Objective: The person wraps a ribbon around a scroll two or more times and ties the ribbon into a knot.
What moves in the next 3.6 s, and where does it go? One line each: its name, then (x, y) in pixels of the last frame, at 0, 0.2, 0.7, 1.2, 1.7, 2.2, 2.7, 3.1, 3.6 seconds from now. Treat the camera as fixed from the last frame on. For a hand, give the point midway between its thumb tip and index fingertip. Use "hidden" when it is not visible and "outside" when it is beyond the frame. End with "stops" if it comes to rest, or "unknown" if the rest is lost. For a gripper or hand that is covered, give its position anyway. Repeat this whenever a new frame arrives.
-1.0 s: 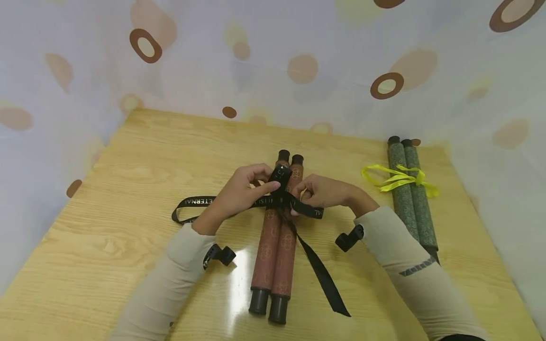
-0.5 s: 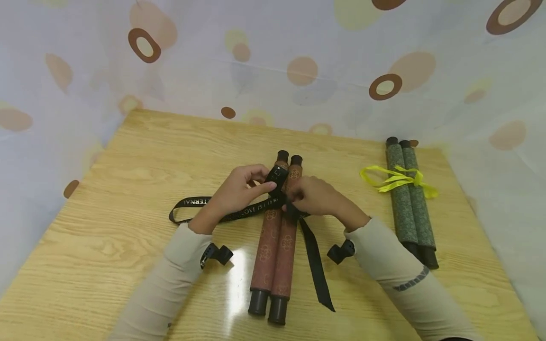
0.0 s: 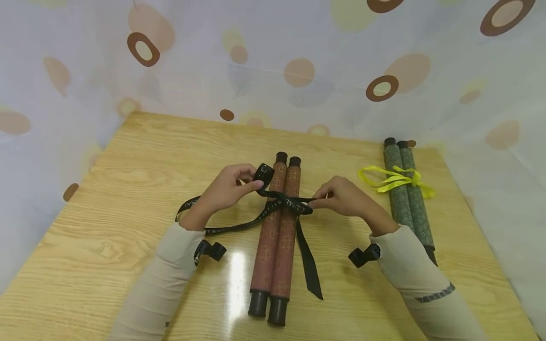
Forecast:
red-brown double scroll: (278, 237) (278, 237) (278, 237) (278, 237) (278, 237) (278, 237) (278, 237) (280, 235) (303, 223)
black lettered ribbon: (286, 202) (286, 203) (289, 209) (289, 208) (289, 206) (290, 207) (289, 206) (291, 205) (312, 193)
left hand: (268, 184) (265, 182) (257, 183) (253, 179) (249, 172) (261, 209) (270, 241) (275, 233) (295, 223)
right hand: (316, 206) (323, 210) (344, 229) (355, 240) (356, 235) (327, 227) (301, 230) (296, 226) (317, 215)

